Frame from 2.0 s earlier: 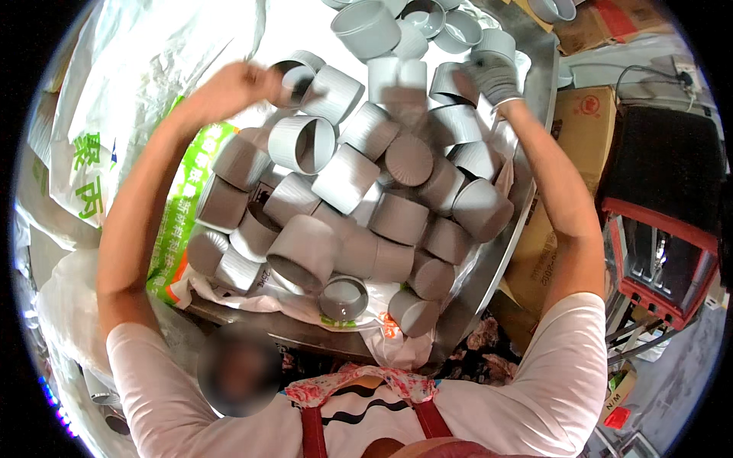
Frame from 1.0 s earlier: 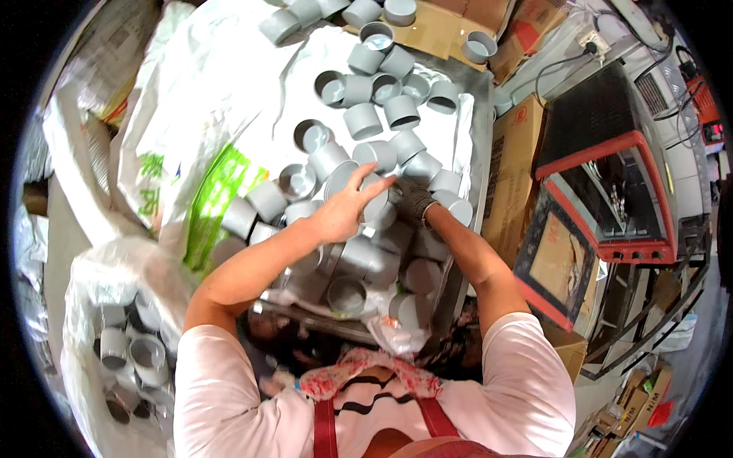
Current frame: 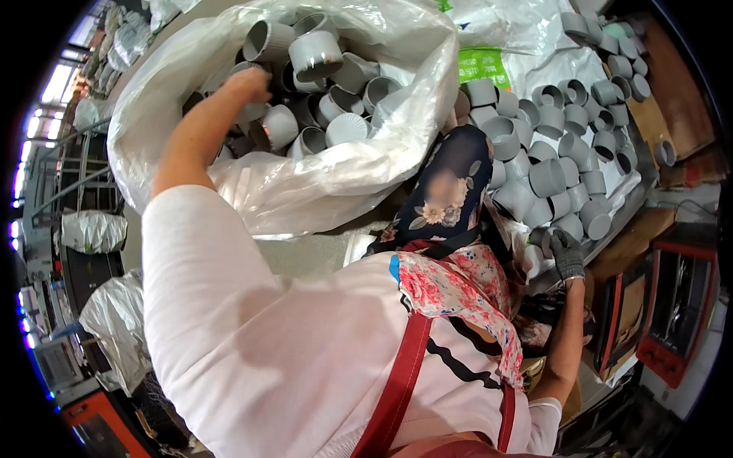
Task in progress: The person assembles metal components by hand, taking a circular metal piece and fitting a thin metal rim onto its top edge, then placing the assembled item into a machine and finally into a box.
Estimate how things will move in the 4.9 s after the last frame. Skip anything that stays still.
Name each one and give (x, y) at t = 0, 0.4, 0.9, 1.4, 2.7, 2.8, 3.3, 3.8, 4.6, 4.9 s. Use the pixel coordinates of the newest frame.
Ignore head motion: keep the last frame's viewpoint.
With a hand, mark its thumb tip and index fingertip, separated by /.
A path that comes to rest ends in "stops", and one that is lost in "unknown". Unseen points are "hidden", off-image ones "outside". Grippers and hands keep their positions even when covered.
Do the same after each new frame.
grey ribbed cup: hidden hidden hidden (540, 208) (548, 214) (543, 213) (545, 219) (508, 259) (463, 276) (462, 273)
bunch of thin shiny metal rims: hidden hidden hidden hidden (678, 306) (676, 288) (683, 289) (565, 261) (512, 256) (552, 270)
left hand: (266, 98)/(269, 77) (331, 190)/(334, 168) (417, 167)/(405, 149) (509, 165)/(511, 156) (534, 199)/(535, 204) (532, 199)/(531, 205) (534, 207)/(533, 209) (532, 238)/(516, 238) (489, 266)/(493, 264) (479, 260)/(484, 257)
right hand: (554, 236)/(555, 231) (490, 177)/(491, 167) (479, 189)/(478, 180) (523, 259)/(533, 249) (663, 280)/(668, 281) (674, 281)/(677, 281) (679, 279)/(682, 281) (561, 274)/(559, 268) (488, 280)/(493, 261) (509, 279)/(513, 270)

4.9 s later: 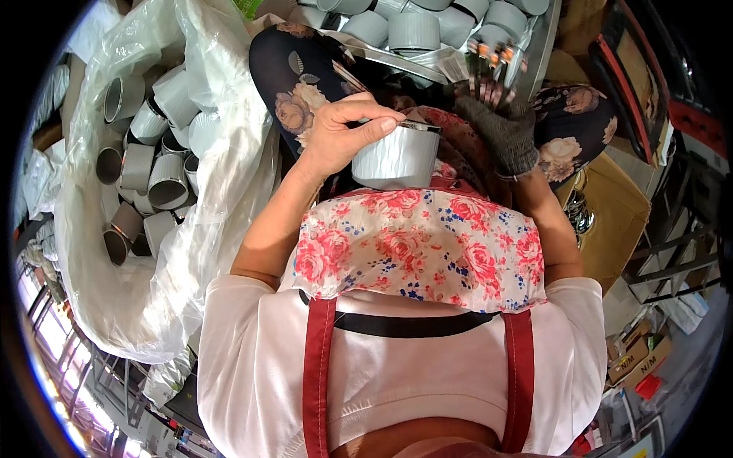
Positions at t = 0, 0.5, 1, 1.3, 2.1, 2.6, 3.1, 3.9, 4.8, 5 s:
grey ribbed cup: (395, 155) (393, 153) (390, 180) (363, 179) (173, 152) stops
grey ribbed cup: (412, 32) (412, 32) (412, 32) (412, 32) (432, 89) (391, 159) (388, 161) (386, 184) (352, 192) (137, 147)
bunch of thin shiny metal rims: (493, 69) (454, 105) (436, 108) (436, 72) (436, 29) (437, 94) (441, 94) (443, 112) (422, 24) (429, 5)
left hand: (394, 128)/(399, 120) (365, 113)/(369, 96) (371, 125)/(376, 109) (323, 130)/(319, 101) (410, 141)/(413, 118) (390, 141)/(379, 118) (363, 149)/(366, 132) (353, 143)/(348, 149) (268, 165)/(282, 117) (93, 271)/(85, 275)
right hand: (453, 118)/(452, 104) (440, 147)/(440, 134) (430, 160)/(413, 130) (417, 119)/(401, 95) (429, 56)/(427, 48) (431, 141)/(418, 124) (438, 138)/(421, 120) (425, 162)/(405, 136) (406, 71)/(405, 58) (409, 28)/(415, 24)

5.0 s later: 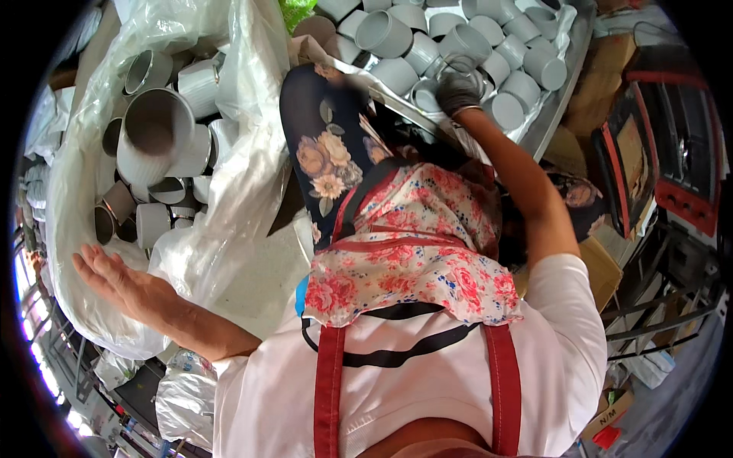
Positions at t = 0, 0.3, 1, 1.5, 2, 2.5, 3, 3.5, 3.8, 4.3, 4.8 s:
grey ribbed cup: (155, 134) (158, 119) stops
grey ribbed cup: (428, 96) (427, 93) (394, 213) (385, 217) (394, 235) (274, 180) (205, 61) stops
grey ribbed cup: hidden hidden hidden hidden (469, 51) (469, 51) (423, 80) (392, 226) (387, 221) (396, 215) (375, 233)
bunch of thin shiny metal rims: (458, 69) (435, 87) (453, 159) (440, 165) (447, 174) (495, 83) (474, 59) (442, 158) (450, 151) (460, 169) (414, 134)
left hand: (94, 257)/(79, 254) (229, 187)/(210, 158) (402, 198)/(405, 183) (366, 192)/(369, 182) (374, 198)/(386, 195) (216, 186)/(206, 161) (335, 140)/(335, 114) (393, 211)/(393, 194) (367, 210)/(371, 193) (361, 186)/(379, 175) (339, 199)/(343, 192)
right hand: (433, 84)/(439, 81) (418, 94)/(425, 90) (428, 204)/(419, 185) (424, 206)/(421, 195) (425, 216)/(416, 196) (455, 109)/(450, 90) (452, 84)/(451, 83) (416, 212)/(409, 193) (418, 194)/(413, 183) (426, 210)/(422, 186) (392, 184)/(381, 168)

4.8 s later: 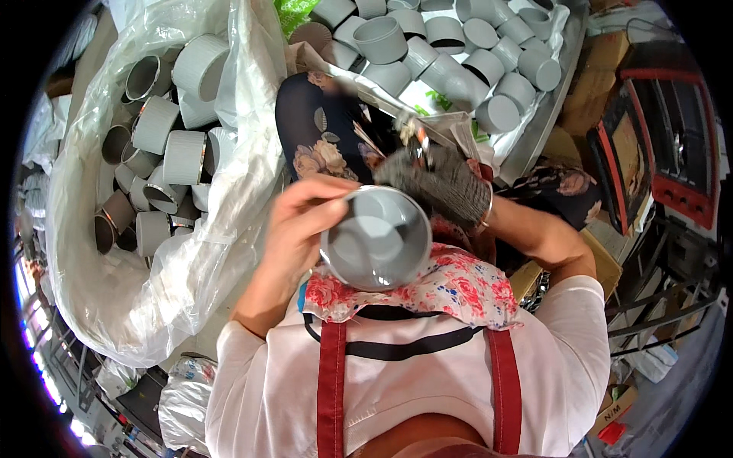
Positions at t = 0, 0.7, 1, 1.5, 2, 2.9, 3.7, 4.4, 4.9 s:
grey ribbed cup: (376, 238) (202, 130) (202, 130) (202, 130) (202, 130) (202, 130) (202, 130) hidden hidden
grey ribbed cup: (379, 40) (405, 162) (401, 218) (378, 224) (372, 225) (386, 215) (206, 189) (200, 120) (200, 120)
grey ribbed cup: hidden hidden (387, 76) (387, 76) (387, 76) (387, 76) (387, 76) (412, 148) (407, 213)
bunch of thin shiny metal rims: (413, 137) (449, 80) (443, 136) (421, 162) (419, 167) (447, 171) (478, 58) (447, 73) (488, 204)
left hand: (339, 205)/(343, 198) (391, 149)/(385, 88) (427, 196)/(429, 137) (382, 180)/(375, 152) (376, 224)/(373, 205) (347, 212)/(370, 190) (154, 247)/(137, 231) (387, 157)/(392, 105) (401, 240)/(409, 212)
right hand: (392, 189)/(381, 173) (428, 129)/(421, 126) (427, 185)/(413, 174) (403, 209)/(399, 198) (399, 209)/(392, 201) (423, 204)/(422, 176) (429, 84)/(431, 73) (436, 115)/(424, 106) (444, 214)/(425, 204)

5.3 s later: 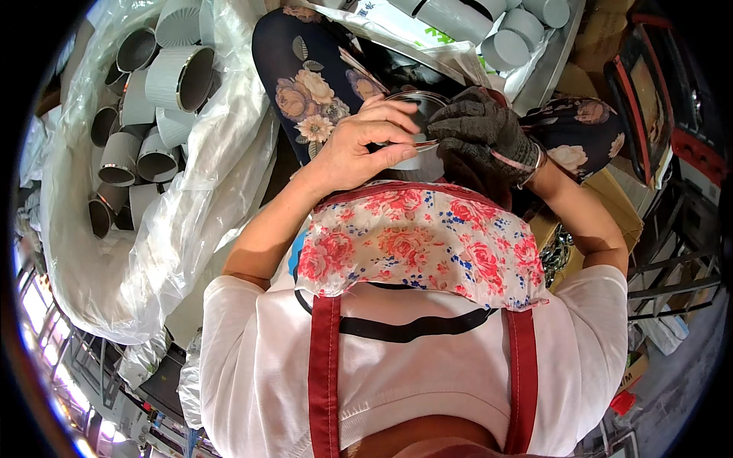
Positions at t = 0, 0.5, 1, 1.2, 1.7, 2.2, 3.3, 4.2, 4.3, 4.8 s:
grey ribbed cup: (412, 137) (414, 137) (420, 153) (421, 173) (231, 117) (184, 76) stops
grey ribbed cup: hidden hidden hidden hidden outside outside (407, 142) (404, 160) (405, 156) (408, 136)
bunch of thin shiny metal rims: (510, 160) (515, 117) (507, 112) (493, 113) (474, 7) hidden hidden hidden hidden hidden
left hand: (410, 153)/(410, 145) (396, 139)/(395, 131) (388, 118)/(402, 111) (399, 128)/(394, 141) (163, 137)/(146, 126) (201, 101)/(190, 76) (385, 124)/(388, 109) (385, 114)/(382, 123) (385, 109)/(384, 117) (386, 119)/(399, 86)
right hand: (454, 146)/(441, 131) (459, 143)/(455, 138) (449, 126)/(444, 106) (445, 138)/(433, 125) (430, 15)/(434, 11) outside (446, 132)/(440, 126) (429, 149)/(418, 121) (439, 142)/(428, 114) (457, 161)/(448, 153)

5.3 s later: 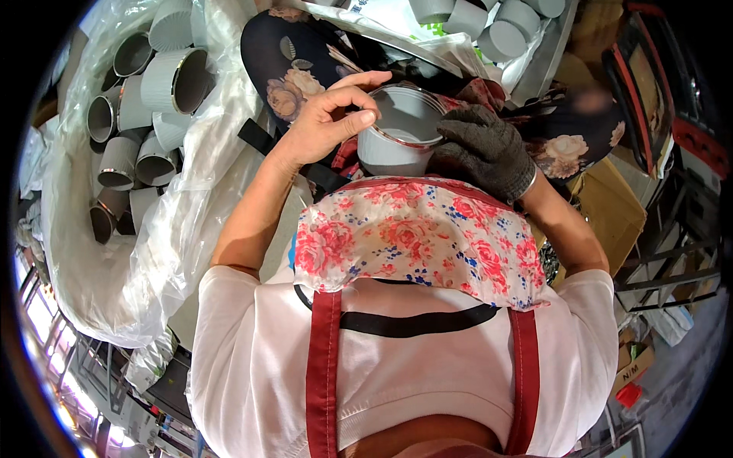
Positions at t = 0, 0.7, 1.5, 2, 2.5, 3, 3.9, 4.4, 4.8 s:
grey ribbed cup: (400, 133) (395, 138) (397, 140) (401, 140) (407, 169) (101, 145) hidden hidden hidden
left hand: (374, 118)/(376, 117) (365, 133)/(366, 130) (367, 139)/(366, 131) (367, 114)/(384, 105) (387, 122)/(375, 136) (85, 179)/(68, 192) outside (282, 7)/(277, 3) (296, 0)/outside
right hand: (452, 149)/(446, 132) (441, 149)/(443, 143) (440, 167)/(435, 157) (446, 123)/(442, 104) (423, 139)/(418, 132) (620, 88)/(619, 75) (517, 181)/(529, 180) (512, 154)/(529, 158) (518, 148)/(519, 148)

